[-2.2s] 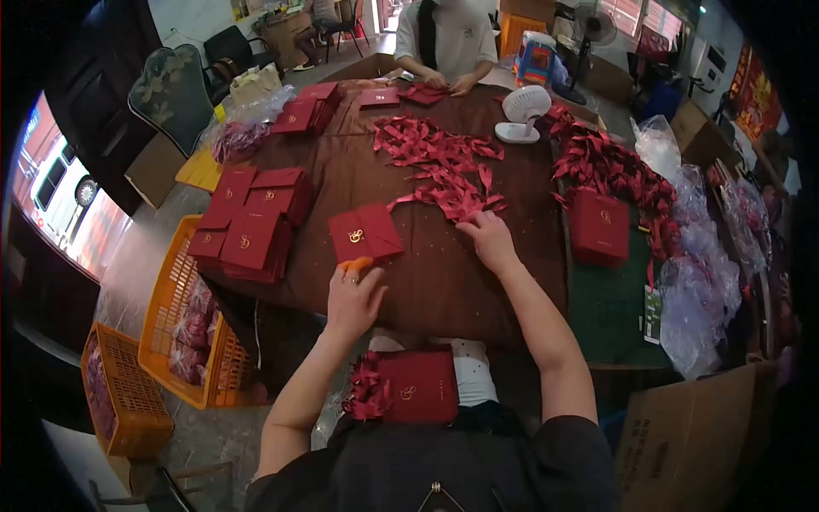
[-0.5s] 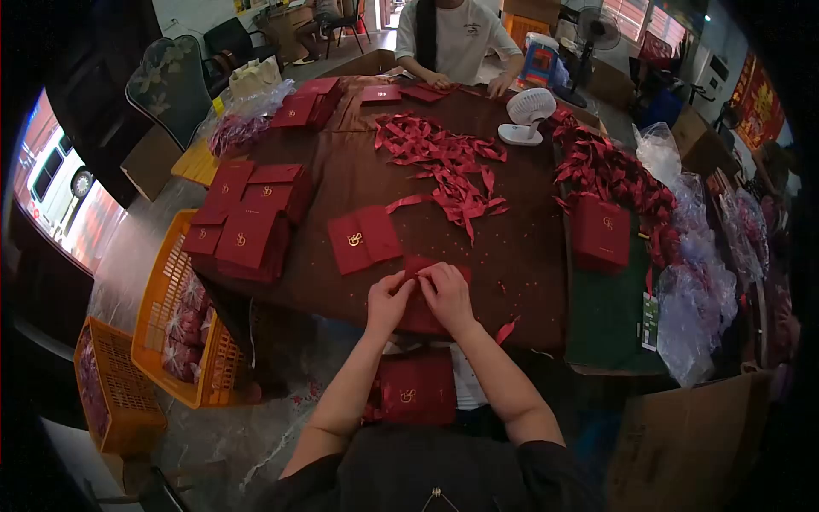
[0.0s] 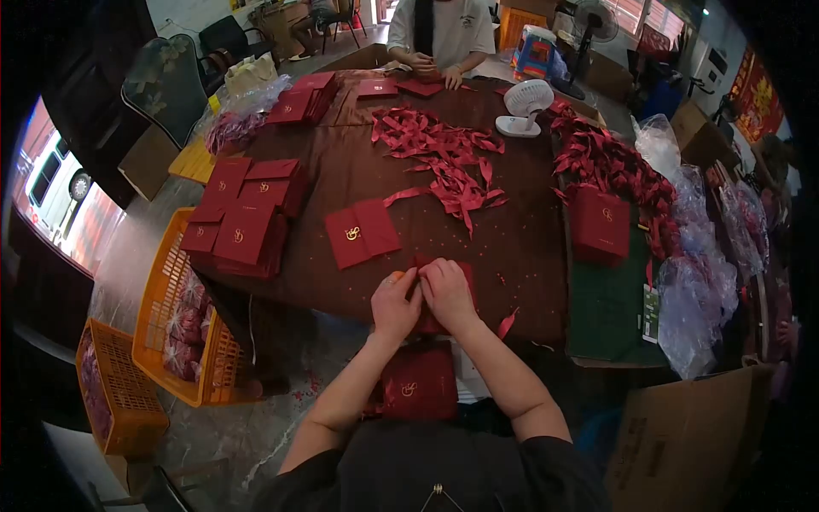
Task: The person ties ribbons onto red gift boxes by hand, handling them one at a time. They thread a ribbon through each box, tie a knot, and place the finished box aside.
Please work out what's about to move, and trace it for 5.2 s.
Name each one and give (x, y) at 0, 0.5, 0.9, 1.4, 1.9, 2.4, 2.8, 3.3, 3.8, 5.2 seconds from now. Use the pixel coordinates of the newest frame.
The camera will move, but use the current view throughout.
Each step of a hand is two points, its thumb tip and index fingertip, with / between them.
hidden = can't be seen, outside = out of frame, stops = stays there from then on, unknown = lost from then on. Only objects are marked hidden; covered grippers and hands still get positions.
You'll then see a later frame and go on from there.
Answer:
red gift bag with gold logo: (438, 294) (450, 292) (459, 285) (462, 283) (468, 289) (465, 292) (468, 287) (469, 290) (469, 292) (458, 293)
red satin ribbon: (505, 324) (481, 288) (414, 259) (444, 267) (459, 262) (452, 264) (448, 264) (447, 267) (441, 269) (418, 258)
left hand: (416, 284)/(410, 269) (418, 275)/(416, 266) (366, 253)/(358, 242) (438, 307)/(421, 287) (438, 307)/(424, 293) (437, 307)/(426, 287) (435, 306)/(424, 293) (433, 306)/(427, 293) (422, 298)/(430, 289) (402, 279)/(395, 258)
right hand: (423, 277)/(425, 273) (436, 281)/(436, 267) (446, 277)/(450, 265) (506, 313)/(513, 296) (537, 270)/(535, 262) (483, 284)/(477, 274) (446, 299)/(447, 293) (441, 303)/(440, 296) (440, 302)/(442, 290) (473, 251)/(472, 237)

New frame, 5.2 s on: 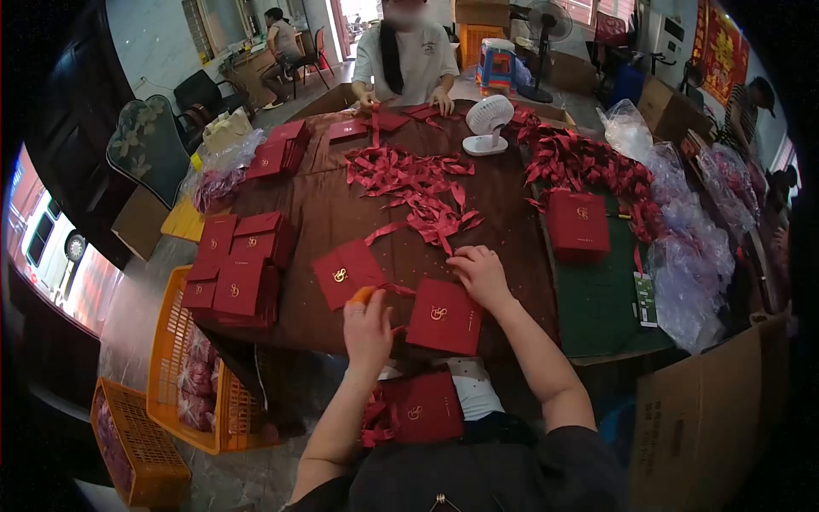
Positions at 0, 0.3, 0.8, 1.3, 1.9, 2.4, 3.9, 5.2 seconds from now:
red satin ribbon: hidden (444, 241) (531, 287) (506, 318) (504, 319) (496, 311) (440, 292) (409, 296)
left hand: (389, 311)/(379, 293) (428, 318)/(409, 299) (428, 317)/(412, 301) (422, 314)/(412, 295) (421, 310)/(413, 298) (412, 311)/(416, 299) (428, 327)/(408, 314) (419, 335)/(411, 321)
right hand: (454, 274)/(451, 261) (458, 267)/(453, 264) (546, 249)/(546, 242) (431, 301)/(433, 297) (428, 307)/(430, 303) (427, 308)/(427, 296) (503, 296)/(504, 295) (427, 328)/(428, 322)

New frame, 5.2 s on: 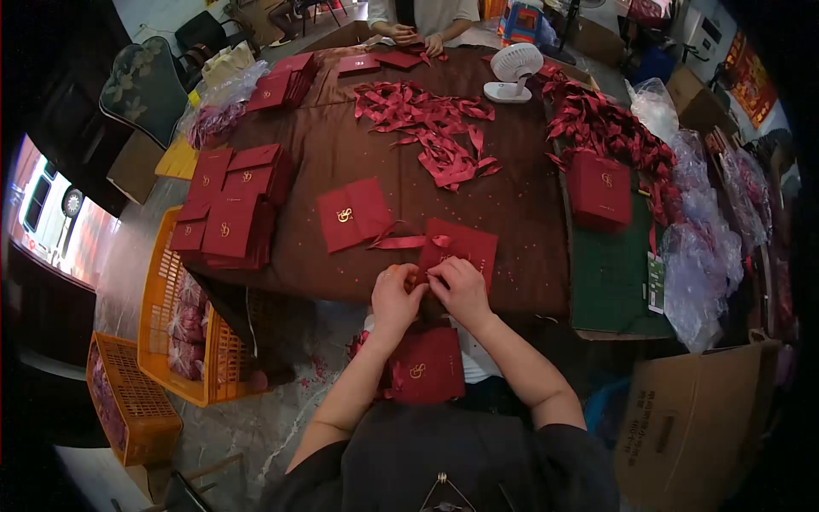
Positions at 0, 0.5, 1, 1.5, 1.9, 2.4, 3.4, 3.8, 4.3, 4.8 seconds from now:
red gift bag with gold logo: (457, 257) (458, 260) (457, 261) (457, 263) (419, 364) stops
red gift bag with gold logo: (354, 214) (354, 214) (354, 214) (354, 214) (354, 214) (370, 221) (415, 256) (416, 255) (418, 276) (427, 275)
red satin ribbon: (416, 242) (417, 242) (421, 243) (403, 281) hidden hidden hidden hidden hidden hidden
red satin ribbon: hidden hidden hidden hidden hidden hidden (473, 173) (535, 199) hidden hidden
left hand: (423, 286)/(415, 270) (424, 285)/(424, 271) (416, 278)/(417, 267) (353, 291)/(350, 286) (353, 314)/(353, 301) (375, 256)/(361, 240) (408, 261)/(370, 240) (403, 256)/(374, 238) (398, 257)/(384, 244) (400, 259)/(393, 247)
right hand: (433, 280)/(435, 273) (434, 279)/(434, 272) (429, 279)/(431, 267) (456, 300)/(458, 272) (439, 407)/(422, 386) (470, 203)/(467, 190) (468, 177)/(470, 172) (591, 190)/(588, 180) (411, 246)/(413, 242) (407, 255)/(410, 248)

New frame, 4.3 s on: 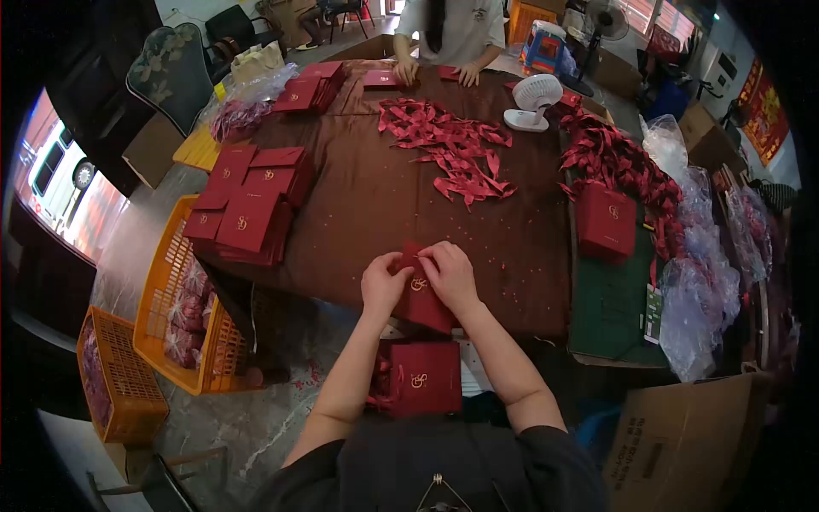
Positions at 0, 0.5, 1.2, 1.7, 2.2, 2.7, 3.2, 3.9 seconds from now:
red gift bag with gold logo: (427, 289) (437, 289) (445, 272) (450, 269) stops
red satin ribbon: hidden hidden (432, 252) (427, 249) (431, 247) (411, 245) stops
left hand: (410, 270)/(397, 255) (412, 271)/(407, 259) (399, 248)/(396, 247) (426, 286)/(410, 264) (428, 290)/(407, 274) (420, 287)/(408, 274) stops
right hand: (424, 259)/(427, 256) (420, 268)/(423, 261) (441, 263)/(446, 244) (469, 253)/(468, 234) (482, 297)/(474, 291) (433, 276)/(429, 267) (426, 280)/(422, 268) (427, 282)/(424, 269)

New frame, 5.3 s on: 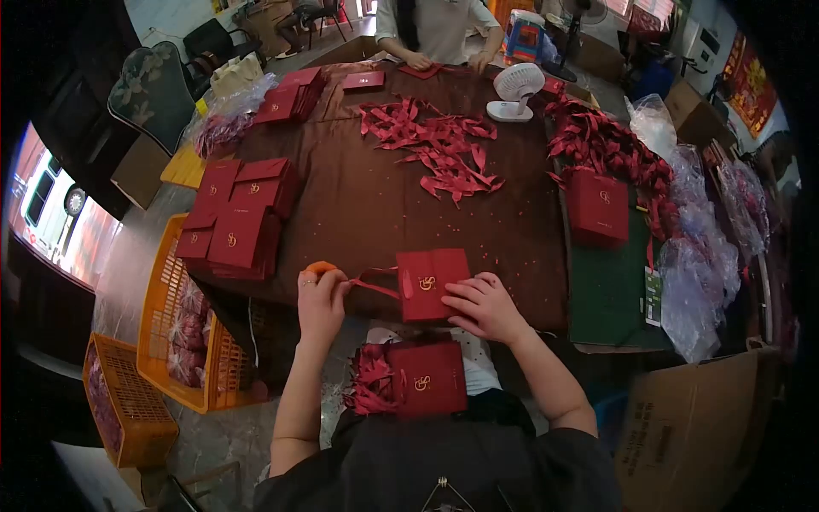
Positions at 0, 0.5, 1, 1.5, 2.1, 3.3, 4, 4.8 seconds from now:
red satin ribbon: (384, 288) (386, 253) (393, 242) stops
red satin ribbon: hidden (464, 198) (459, 216) (475, 247) (476, 260) (487, 263) (427, 257) (437, 253)
left hand: (343, 284)/(340, 279) (378, 259)/(368, 241) (417, 277)/(394, 256) (414, 271)/(400, 259) (410, 268)/(397, 256) (398, 266)/(397, 260) (425, 297)/(404, 278) (422, 298)/(399, 278)
right hand: (455, 319)/(446, 300) (466, 210)/(460, 198) (471, 240)/(471, 233) (432, 257)/(432, 248) (417, 260)/(418, 255) (421, 268)/(418, 243) (487, 279)/(494, 258) (508, 264)/(508, 257)

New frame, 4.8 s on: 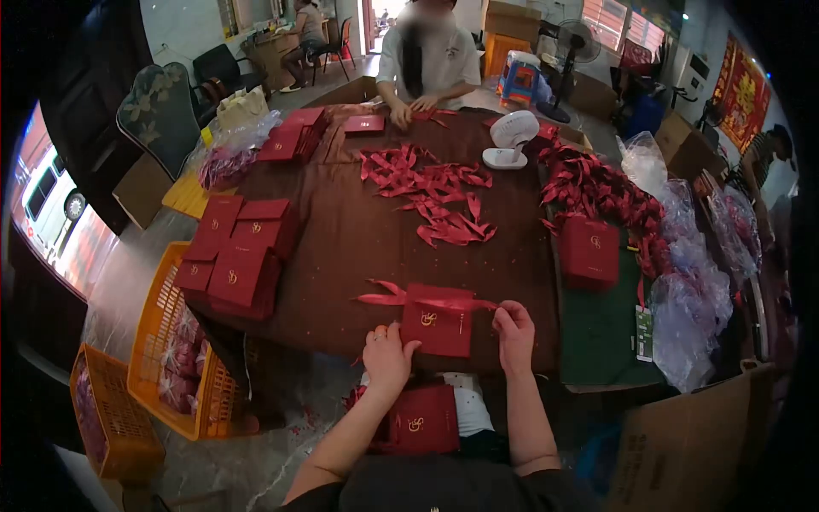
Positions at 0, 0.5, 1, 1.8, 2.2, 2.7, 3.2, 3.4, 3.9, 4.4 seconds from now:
red gift bag with gold logo: (438, 320) (439, 318) (439, 318) (443, 315) (439, 316) (440, 318) (425, 375) (411, 424) (409, 445) (413, 400)
stack of red gift bags with ribbons: (417, 422) (417, 422) (417, 422) (417, 422) (417, 422) (417, 422) (417, 422) (417, 422) (400, 447) (394, 397)
red satin ribbon: (433, 302) (415, 302) (407, 300) (414, 305) (420, 310) (405, 333) hidden hidden hidden hidden
left hand: (417, 343)/(395, 324) (415, 339)/(400, 331) (406, 336)/(399, 325) (405, 345)/(411, 331) (401, 335)/(403, 327) (359, 359)/(348, 342) (398, 443)/(383, 410) (388, 455)/(368, 416) (339, 470)/(322, 459) (356, 465)/(343, 446)
right hand: (500, 312)/(500, 305) (421, 333)/(414, 323) (418, 336)/(417, 329) (420, 331)/(419, 322) (429, 342)/(438, 311) (435, 320)/(445, 279) (428, 363)/(421, 339) (407, 415)/(396, 381) (404, 445)/(410, 403) (410, 390)/(403, 377)

